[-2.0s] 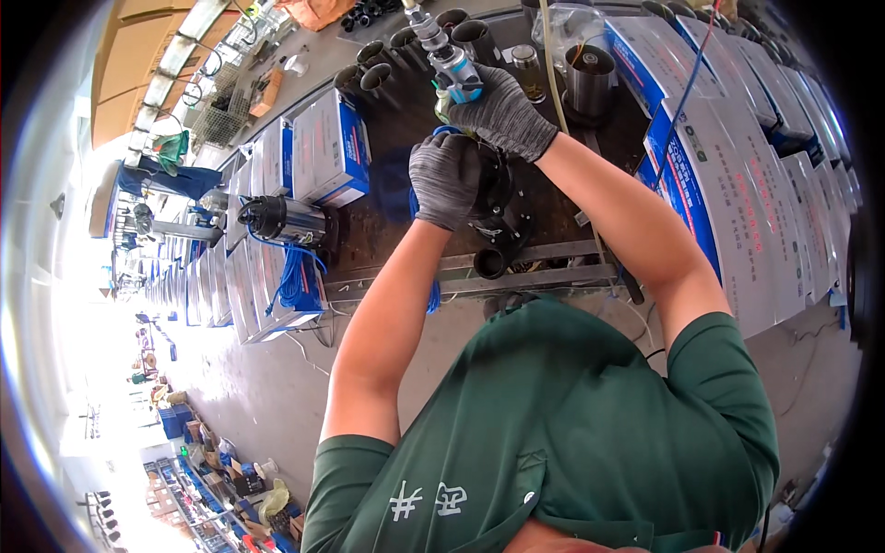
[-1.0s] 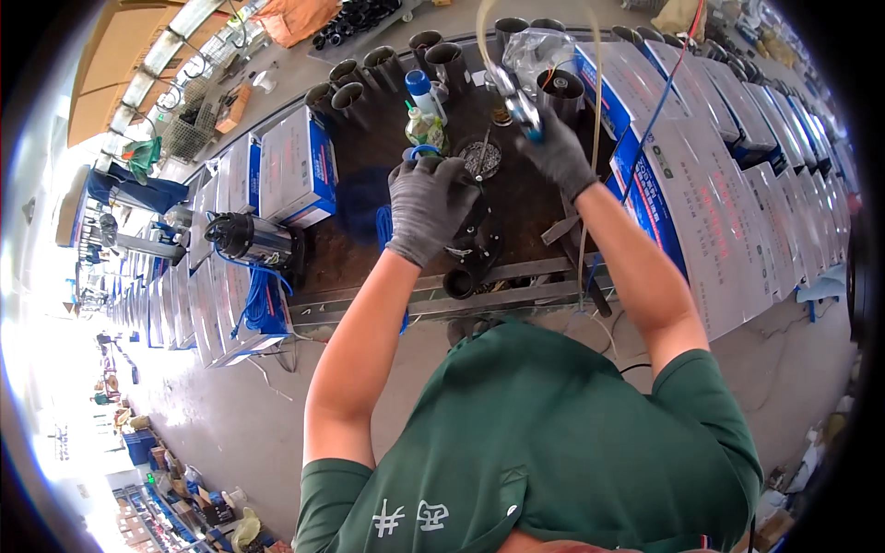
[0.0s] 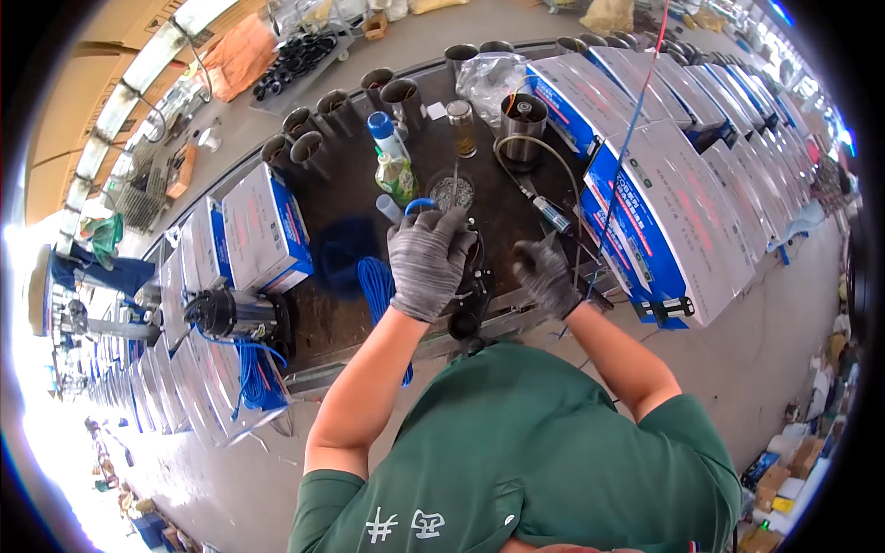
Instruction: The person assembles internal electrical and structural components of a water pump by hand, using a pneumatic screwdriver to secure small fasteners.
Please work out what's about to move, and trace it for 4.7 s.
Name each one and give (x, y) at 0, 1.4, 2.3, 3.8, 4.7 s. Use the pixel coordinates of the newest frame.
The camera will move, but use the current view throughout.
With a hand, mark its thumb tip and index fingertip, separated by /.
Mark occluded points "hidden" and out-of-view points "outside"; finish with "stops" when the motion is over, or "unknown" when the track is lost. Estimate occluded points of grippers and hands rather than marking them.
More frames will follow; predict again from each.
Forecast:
black pump top cover with handle: (459, 252) (448, 260) (451, 310) (442, 245) (433, 258)
left hand: (467, 238)/(462, 214) (410, 230)/(413, 221) (469, 242)/(468, 224) (412, 265)/(406, 257) (392, 238)/(386, 235)
right hand: (520, 266)/(518, 246) (479, 273)/(486, 255) (482, 237)/(469, 220) (470, 211)/(469, 216) (494, 114)/(477, 109)

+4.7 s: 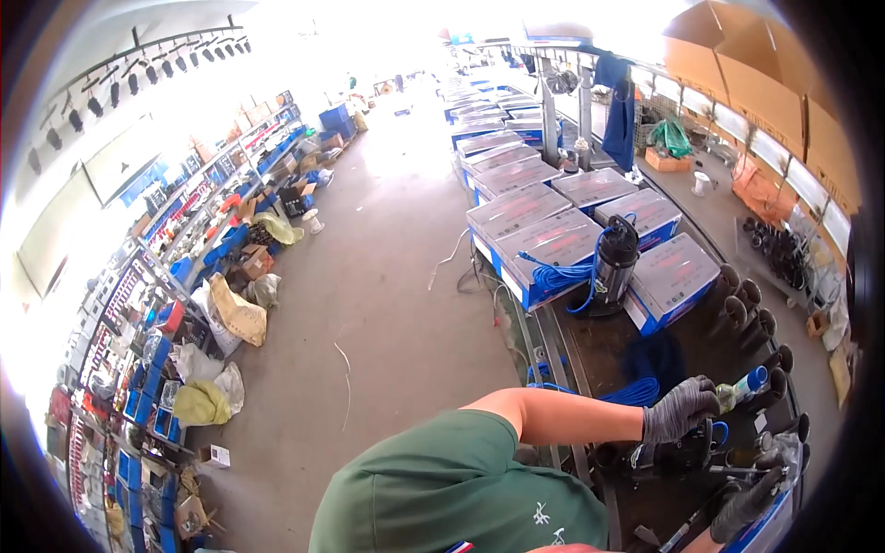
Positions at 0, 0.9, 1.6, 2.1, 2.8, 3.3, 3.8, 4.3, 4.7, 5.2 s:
bunch of long steel bolts: hidden (724, 477) (629, 355) (606, 331) hidden hidden hidden (614, 340) stops
hammer: outside outside outside outside outside outside (619, 551) outside (593, 522) (595, 526)
left hand: (709, 414)/(714, 409) (712, 484)/(739, 459) (610, 369)/(606, 372) (579, 339)/(598, 337) (673, 385)/(685, 370) (707, 436)/(721, 421) (701, 432)/(705, 438) (694, 447)/(707, 439) (693, 448)/(708, 437) (698, 438)/(708, 434)
right hand: (773, 467)/(775, 454) (732, 488)/(727, 461) (704, 534)/(706, 525) outside outside outside outside (594, 547)/(584, 546) (608, 525)/(617, 503) (615, 524)/(609, 517)

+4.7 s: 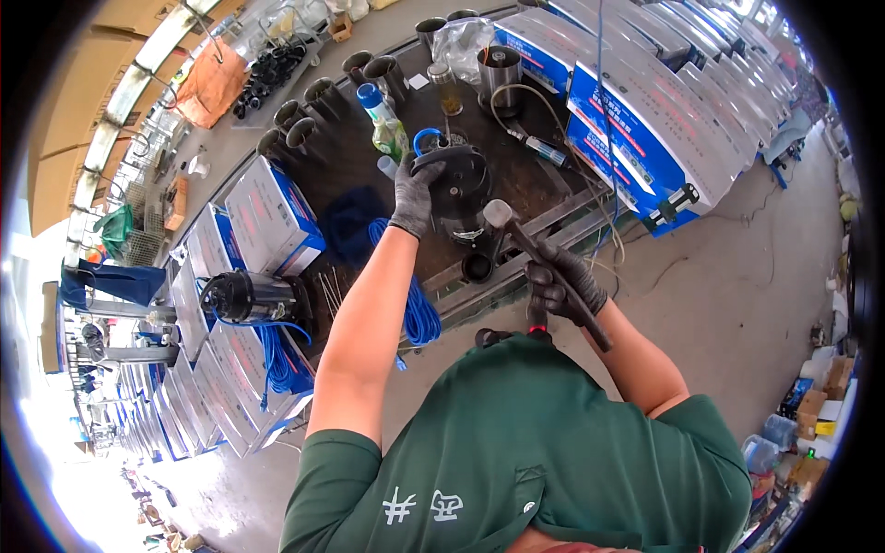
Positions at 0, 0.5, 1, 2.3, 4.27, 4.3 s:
black pump top cover with handle: (452, 180) (446, 180) (450, 183) (425, 177) (431, 227) (433, 227)
hammer: (545, 268) (548, 262) (555, 268) (572, 259) (567, 228) (567, 228)
left hand: (442, 167)/(429, 150) (430, 165)/(426, 152) (431, 166)/(429, 149) (400, 168)/(415, 151) (394, 235)/(410, 226) (391, 233)/(410, 226)
right hand: (546, 250)/(517, 246) (542, 239)/(534, 248) (551, 248)/(544, 253) (578, 237)/(567, 243) (432, 194)/(415, 186) (436, 195)/(419, 186)

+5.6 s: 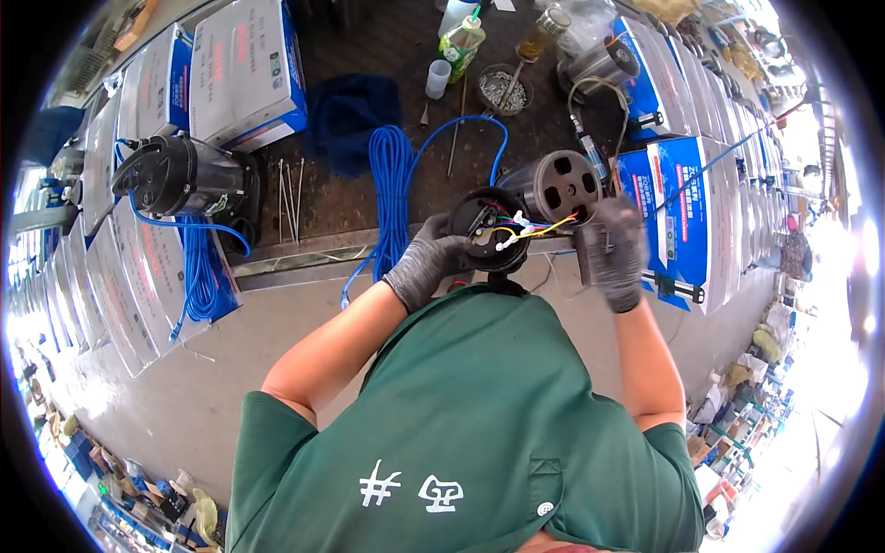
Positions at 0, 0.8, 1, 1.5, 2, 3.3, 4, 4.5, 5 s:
black pump top cover with handle: (491, 229) (484, 250) (484, 251) (482, 252) (520, 252) (508, 252) stops
black test socket on wire: hidden hidden hidden (802, 235) (601, 310) (548, 300) (462, 305) (462, 295) (460, 293)
left hand: (474, 243)/(460, 215) (476, 267)/(459, 247) (473, 271)/(452, 252) (423, 286)/(411, 272) (525, 285)/(540, 240) (317, 258)/(318, 253) (384, 294)/(402, 270) (437, 276)/(436, 272) (438, 280)/(436, 278)

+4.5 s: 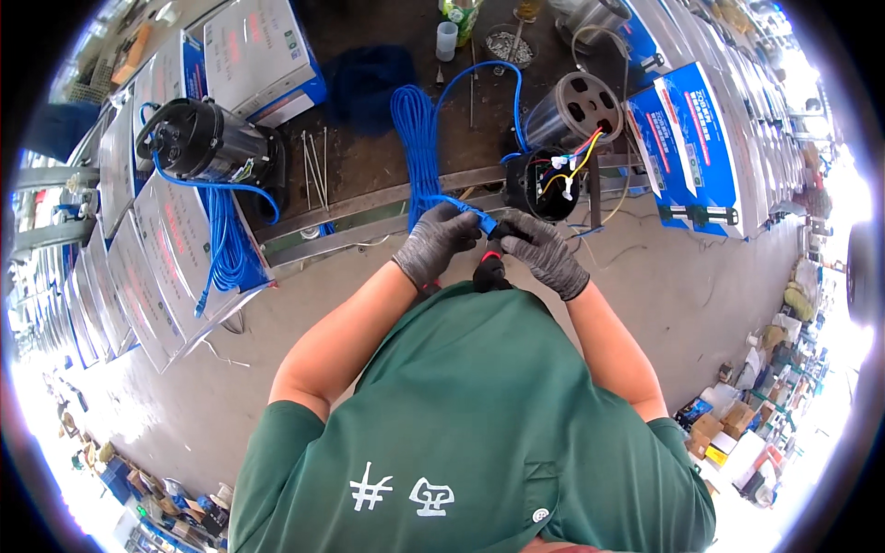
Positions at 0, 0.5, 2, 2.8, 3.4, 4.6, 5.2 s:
black test socket on wire: (503, 231) (500, 229) (489, 232) (490, 232) (501, 232) (488, 245) (483, 239)
left hand: (474, 215)/(473, 215) (476, 220)/(474, 221) (477, 254)/(482, 224) (465, 233)/(461, 210) (470, 231)/(483, 216) (472, 255)/(477, 237) (475, 251)/(475, 231)
right hand: (506, 243)/(499, 227) (494, 236)/(489, 228) (488, 240)/(481, 226) (495, 241)/(492, 233) (501, 254)/(492, 234) (484, 254)/(479, 245) (481, 245)/(472, 237)

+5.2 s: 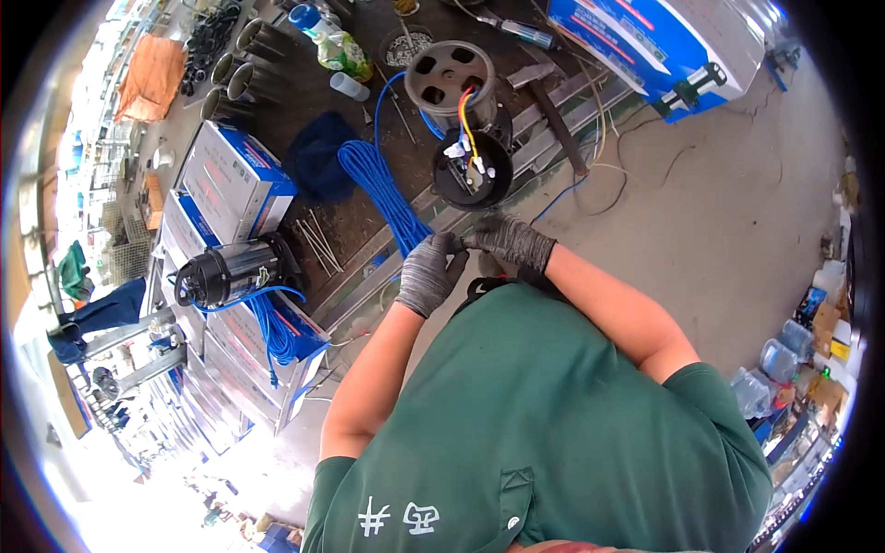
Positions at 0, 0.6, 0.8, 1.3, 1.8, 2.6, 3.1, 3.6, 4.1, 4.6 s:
black test socket on wire: (470, 239) (476, 245) (481, 242) (453, 262) (330, 336) (330, 313) (331, 316) (345, 314) stops
left hand: (462, 257)/(453, 239) (463, 265)/(462, 240) (463, 264)/(463, 239) (386, 292)/(374, 273) (295, 363)/(276, 346) (300, 321)/(298, 299) (314, 324)/(323, 316) (321, 335)/(305, 319) (339, 330)/(336, 308) (339, 335)/(334, 311)
right hand: (469, 247)/(462, 241) (482, 249)/(467, 248) (492, 250)/(484, 248) (467, 269)/(465, 268) (338, 344)/(336, 333) (333, 321)/(340, 319) (322, 322)/(338, 322) (338, 324)/(349, 315) stops

